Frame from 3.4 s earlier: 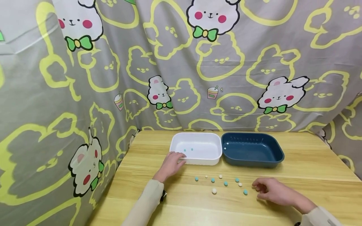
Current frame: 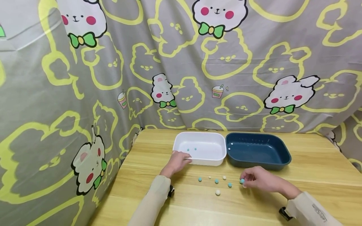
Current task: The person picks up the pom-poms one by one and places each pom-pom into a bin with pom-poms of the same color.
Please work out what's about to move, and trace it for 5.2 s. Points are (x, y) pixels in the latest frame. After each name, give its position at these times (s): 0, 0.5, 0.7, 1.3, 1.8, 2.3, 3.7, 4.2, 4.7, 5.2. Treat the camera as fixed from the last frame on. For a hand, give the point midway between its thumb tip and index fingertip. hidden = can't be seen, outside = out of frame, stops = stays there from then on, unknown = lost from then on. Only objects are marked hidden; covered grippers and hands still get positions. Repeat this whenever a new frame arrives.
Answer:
light blue pom-pom: (242, 181) (236, 167) (232, 162) (222, 156) (217, 152) (215, 151) (215, 143) (214, 141) (217, 147) (217, 147)
right hand: (243, 184) (236, 169) (232, 165) (223, 159) (218, 154) (216, 153) (216, 145) (215, 143) (215, 142) (218, 146)

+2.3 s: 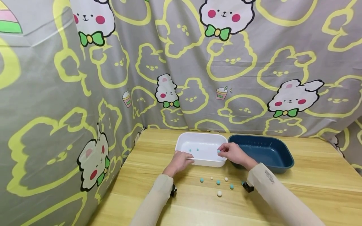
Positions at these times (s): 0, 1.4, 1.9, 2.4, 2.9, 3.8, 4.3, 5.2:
light blue pom-pom: (219, 151) (219, 143) (218, 142) (222, 148) stops
right hand: (219, 154) (219, 146) (218, 144) (218, 143) (220, 147) (238, 168) (246, 181) (243, 187)

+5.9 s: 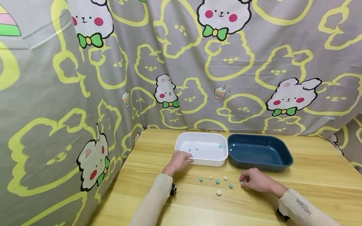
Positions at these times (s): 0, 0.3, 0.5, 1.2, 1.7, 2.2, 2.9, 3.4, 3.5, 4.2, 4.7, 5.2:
light blue pom-pom: (242, 183) (241, 182) (241, 182) (243, 179) (243, 176) (240, 171) (234, 165) (230, 162) (229, 161) (222, 156) (220, 157) (218, 155)
right hand: (242, 186) (241, 185) (241, 184) (243, 182) (243, 178) (240, 173) (235, 167) (231, 164) (229, 163) (222, 159) (220, 159) (218, 157)

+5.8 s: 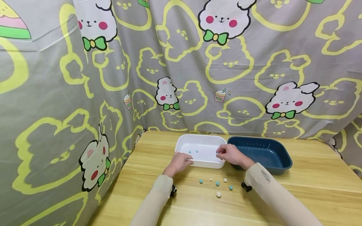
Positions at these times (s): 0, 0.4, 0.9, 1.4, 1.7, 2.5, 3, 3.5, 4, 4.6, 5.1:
light blue pom-pom: (217, 154) (216, 152) (217, 151) (217, 151) (217, 150) (213, 160) stops
right hand: (217, 156) (217, 155) (218, 153) (217, 153) (217, 152) (218, 148) (221, 152) (227, 170) (231, 186) (230, 191) (230, 190)

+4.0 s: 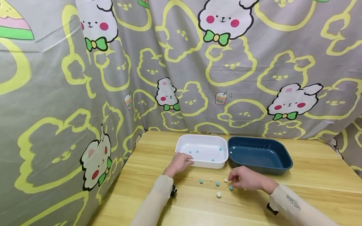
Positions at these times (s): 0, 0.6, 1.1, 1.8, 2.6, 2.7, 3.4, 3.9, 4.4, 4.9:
light blue pom-pom: (231, 188) (231, 189) (230, 187) (233, 185) (234, 180) (235, 178) (233, 174) (232, 171) (227, 166) (222, 165)
right hand: (231, 186) (230, 192) (230, 191) (233, 188) (235, 183) (235, 181) (235, 178) (232, 173) (227, 169) (223, 167)

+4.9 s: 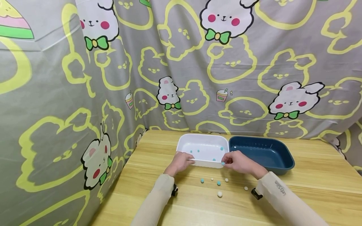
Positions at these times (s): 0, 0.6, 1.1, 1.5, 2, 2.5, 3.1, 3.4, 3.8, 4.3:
light blue pom-pom: (223, 164) (222, 162) (221, 160) (220, 158) (218, 155) (215, 152) (214, 149) (215, 149) (214, 147) (213, 145)
right hand: (224, 166) (222, 164) (221, 162) (221, 161) (218, 157) (216, 154) (214, 152) (215, 151) (214, 149) (213, 146)

